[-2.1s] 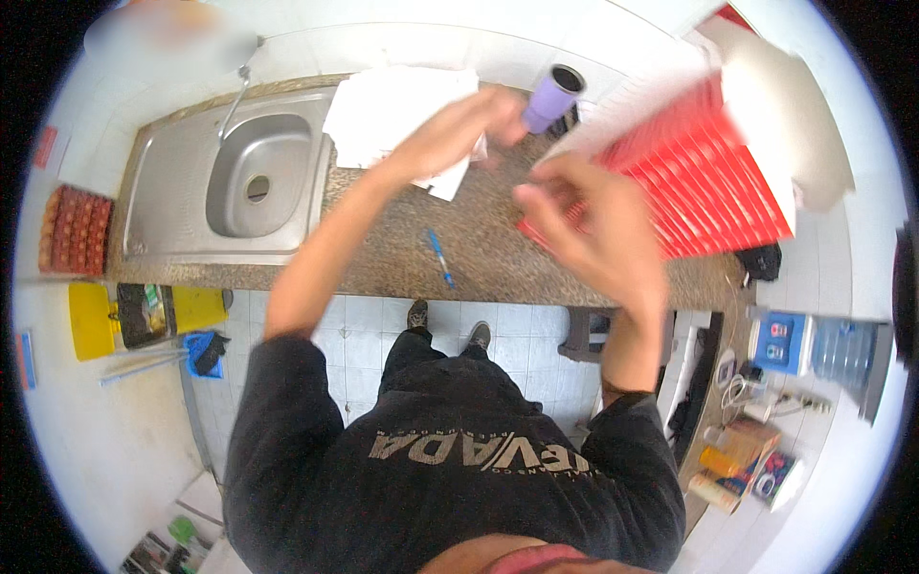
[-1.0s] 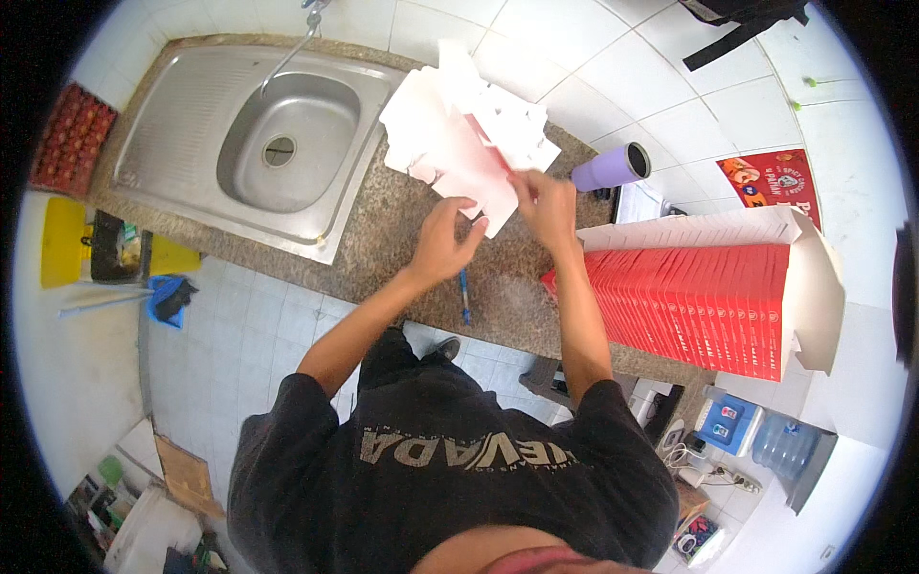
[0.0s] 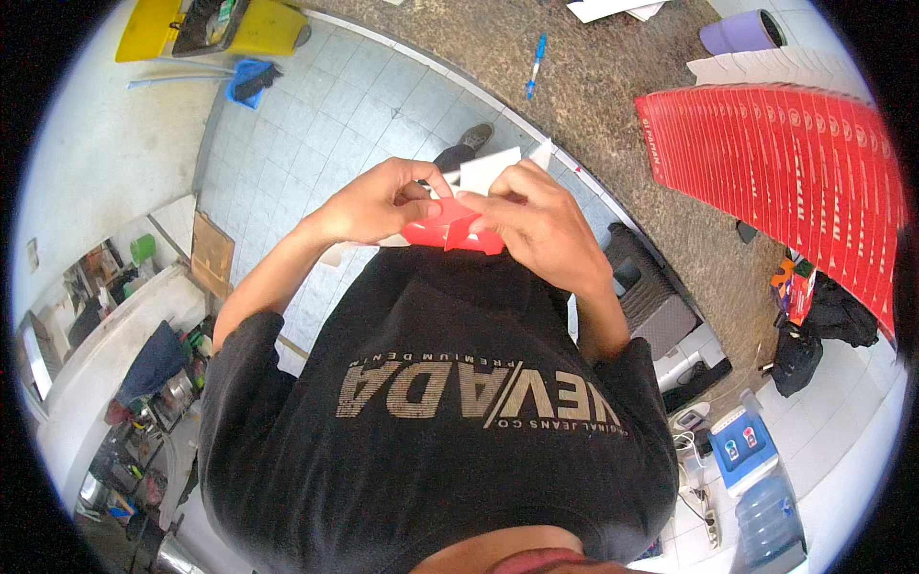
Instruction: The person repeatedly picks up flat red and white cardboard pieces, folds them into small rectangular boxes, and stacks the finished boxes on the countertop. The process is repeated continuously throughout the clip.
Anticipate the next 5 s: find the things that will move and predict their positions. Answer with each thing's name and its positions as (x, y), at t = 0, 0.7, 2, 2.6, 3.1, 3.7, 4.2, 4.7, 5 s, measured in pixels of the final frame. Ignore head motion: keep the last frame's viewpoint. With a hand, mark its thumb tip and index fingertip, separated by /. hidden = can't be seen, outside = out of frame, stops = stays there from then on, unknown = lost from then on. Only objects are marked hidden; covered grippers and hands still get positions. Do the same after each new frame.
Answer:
red and white cardboard box: (452, 218) (437, 246) (491, 194) (497, 187) (501, 128) (491, 82) (433, 83) (421, 122) (418, 143)
left hand: (435, 210)/(446, 209) (420, 196)/(431, 166) (484, 190)/(487, 169) (471, 166)/(475, 135) (440, 154)/(465, 143) (420, 124)/(435, 106) (390, 146)/(423, 134) (392, 146)/(428, 132) (399, 145)/(436, 135)
right hand: (482, 222)/(469, 206) (468, 228)/(463, 211) (519, 194)/(518, 187) (520, 194)/(519, 190) (468, 210)/(464, 202) (456, 197)/(441, 181) (585, 57)/(561, 50) (556, 69)/(492, 47) (472, 72)/(437, 78)

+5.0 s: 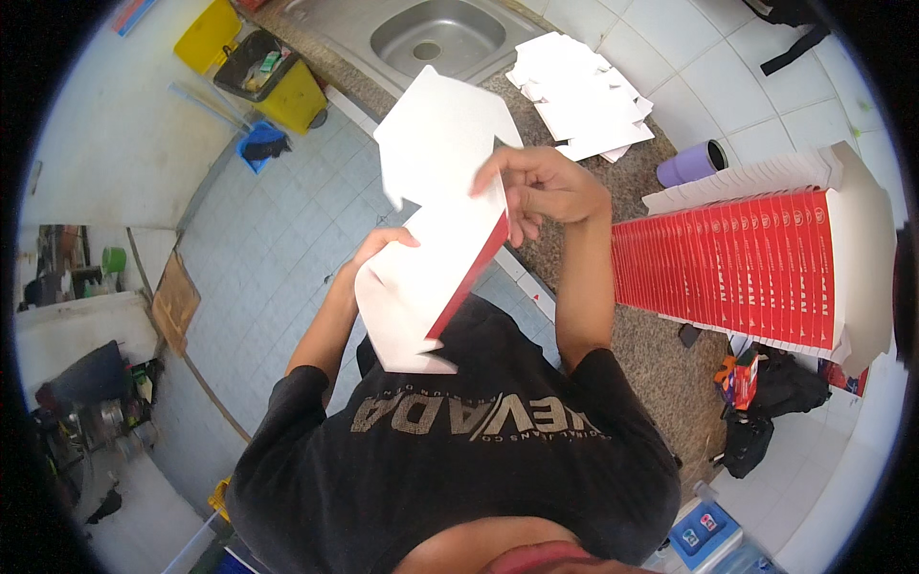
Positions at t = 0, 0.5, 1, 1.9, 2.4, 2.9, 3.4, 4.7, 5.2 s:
red and white cardboard box: (442, 241) (455, 294) (461, 274) (456, 270) (455, 267) (465, 289) (477, 203) (630, 252) (576, 298)
left hand: (410, 243)/(437, 243) (438, 323)/(434, 289) (444, 278)/(456, 275) (441, 282)/(453, 249) (411, 263)/(413, 266) (443, 285)/(441, 276) (482, 270)/(474, 241) (613, 157)/(626, 183) (592, 203)/(600, 199)
right hand: (502, 196)/(473, 195) (506, 263)/(497, 283) (476, 282)/(490, 282) (464, 280)/(465, 268) (475, 273)/(487, 287) (472, 306)/(489, 307) (479, 285)/(503, 235) (669, 330)/(680, 301) (632, 345)/(655, 330)

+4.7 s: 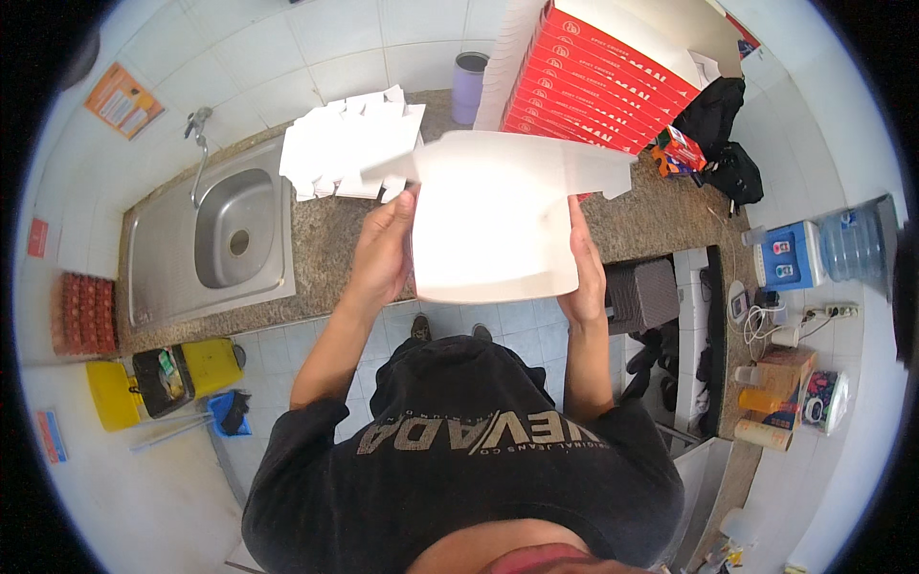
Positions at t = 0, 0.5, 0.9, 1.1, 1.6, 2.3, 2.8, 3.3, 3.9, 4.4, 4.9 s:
red and white cardboard box: (494, 222) (506, 292) (560, 217) (677, 40) (652, 5) (642, 9) (631, 18) (623, 17) (631, 16) (627, 27) (637, 40)
left hand: (404, 191)/(436, 185) (432, 238)/(437, 214) (474, 142)/(461, 113) outside outside outside outside outside outside/(556, 3) outside/(542, 6) outside/(548, 6)
right hand: (580, 230)/(565, 195) (570, 272)/(575, 234) (653, 241)/(643, 201) (781, 81)/(740, 56) (735, 24)/(709, 20) (691, 24)/(680, 21) (681, 55)/(686, 61) (671, 54)/(678, 66) (666, 81)/(680, 86) (662, 63)/(669, 83) (684, 49)/(682, 74)

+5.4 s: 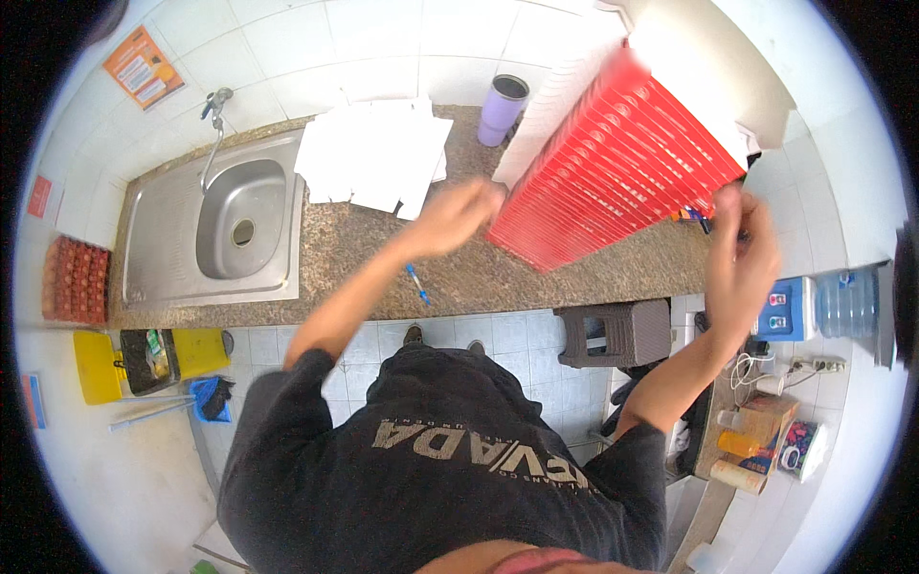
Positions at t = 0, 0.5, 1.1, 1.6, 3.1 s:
red and white cardboard box: (696, 89) (704, 72) (710, 73) (724, 80) (740, 75)
tall stack of nested red boxes: (615, 165) (619, 160) (621, 149) (621, 156) (642, 171)
left hand: (498, 198)/(497, 195) (549, 222)/(510, 175) (541, 212)/(520, 183) (539, 211)/(522, 187) (390, 206)/(402, 203)
right hand: (722, 194)/(720, 195) (661, 130)/(690, 119) (640, 119)/(666, 117) (637, 122)/(665, 121) (394, 206)/(401, 184)

